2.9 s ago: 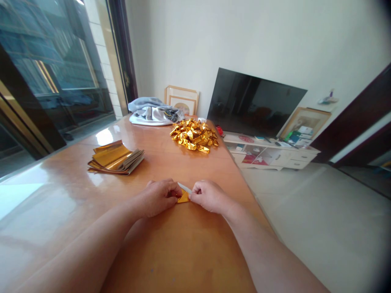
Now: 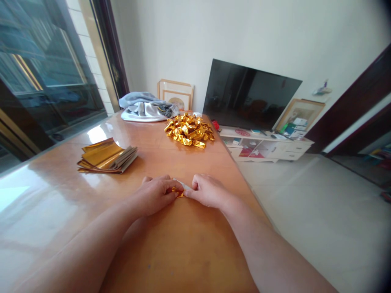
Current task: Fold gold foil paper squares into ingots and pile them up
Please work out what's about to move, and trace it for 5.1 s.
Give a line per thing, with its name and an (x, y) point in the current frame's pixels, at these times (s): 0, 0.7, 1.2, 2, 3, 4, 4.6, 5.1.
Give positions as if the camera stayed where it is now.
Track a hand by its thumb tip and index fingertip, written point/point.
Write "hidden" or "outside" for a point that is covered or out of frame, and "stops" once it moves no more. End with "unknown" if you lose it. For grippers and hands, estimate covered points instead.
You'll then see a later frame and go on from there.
gold foil paper piece: (181, 190) (186, 191) (179, 190) (179, 189) (178, 189) (182, 189) (179, 188) (178, 177)
left hand: (178, 193)/(183, 193) (178, 193)/(182, 193) (175, 192)/(183, 194) (172, 195)/(185, 195) (170, 197)/(184, 196) (174, 196)/(177, 181) (174, 195)/(173, 167) (179, 181)/(166, 155)
right hand: (184, 193)/(195, 191) (196, 191)/(198, 190) (190, 195)/(190, 195) (181, 198)/(188, 193) (177, 198)/(188, 193) (186, 188)/(192, 187) (188, 189)/(190, 189) (189, 174)/(190, 171)

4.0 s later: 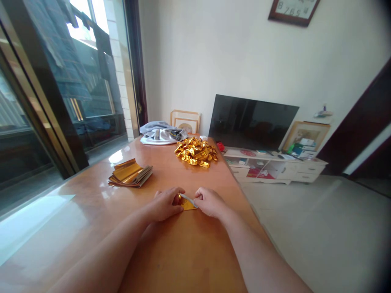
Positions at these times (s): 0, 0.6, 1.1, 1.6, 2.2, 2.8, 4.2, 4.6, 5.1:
gold foil paper piece: (188, 203) (186, 201) (186, 191) (194, 180) (196, 181) (190, 183) (192, 189) stops
left hand: (182, 208)/(185, 196) (182, 208)/(181, 183) (186, 194)/(177, 172) (191, 182)/(184, 165) (197, 185)/(197, 189) (195, 187)/(197, 189) (197, 195)/(199, 196) (196, 192)/(196, 195) (189, 184)/(192, 190)
right hand: (192, 201)/(197, 201) (193, 203)/(195, 203) (194, 188)/(195, 185) (200, 182)/(202, 180) (202, 182)/(204, 180) (200, 184)/(196, 182) (200, 185)/(195, 184) (196, 188)/(196, 189) (197, 188)/(198, 189)

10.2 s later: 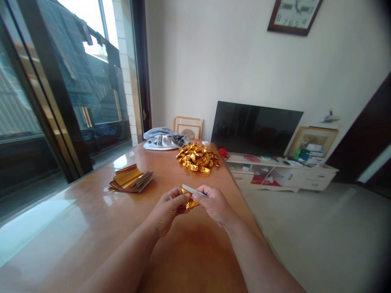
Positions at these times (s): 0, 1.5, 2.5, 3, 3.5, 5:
gold foil paper piece: (191, 198) (182, 193) (182, 191) (180, 186) (168, 203) hidden
left hand: (190, 195)/(191, 195) (188, 196)/(187, 196) (179, 183)/(182, 193) (174, 179)/(176, 187) (157, 194)/(164, 197) unknown
right hand: (194, 195)/(196, 199) (189, 203)/(183, 188) (195, 189)/(193, 195) (193, 182)/(194, 191) (184, 195)/(186, 203) unknown

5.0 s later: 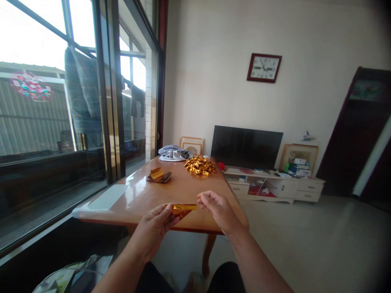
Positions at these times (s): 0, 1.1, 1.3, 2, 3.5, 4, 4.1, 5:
gold foil paper piece: (183, 209) (185, 213) (185, 212) (186, 215) (188, 222) (189, 223) (189, 224) (186, 221)
left hand: (175, 207)/(179, 207) (177, 209)/(181, 209) (177, 208)/(182, 209) (179, 209)/(183, 210) (190, 216)/(188, 220) (189, 216)/(188, 222) (190, 217)/(189, 223) (180, 219)/(182, 210)
right hand: (204, 196)/(198, 200) (196, 209)/(195, 213) (196, 208)/(196, 212) (195, 209)/(196, 212) (196, 213)/(195, 216) (198, 211)/(195, 216) stops

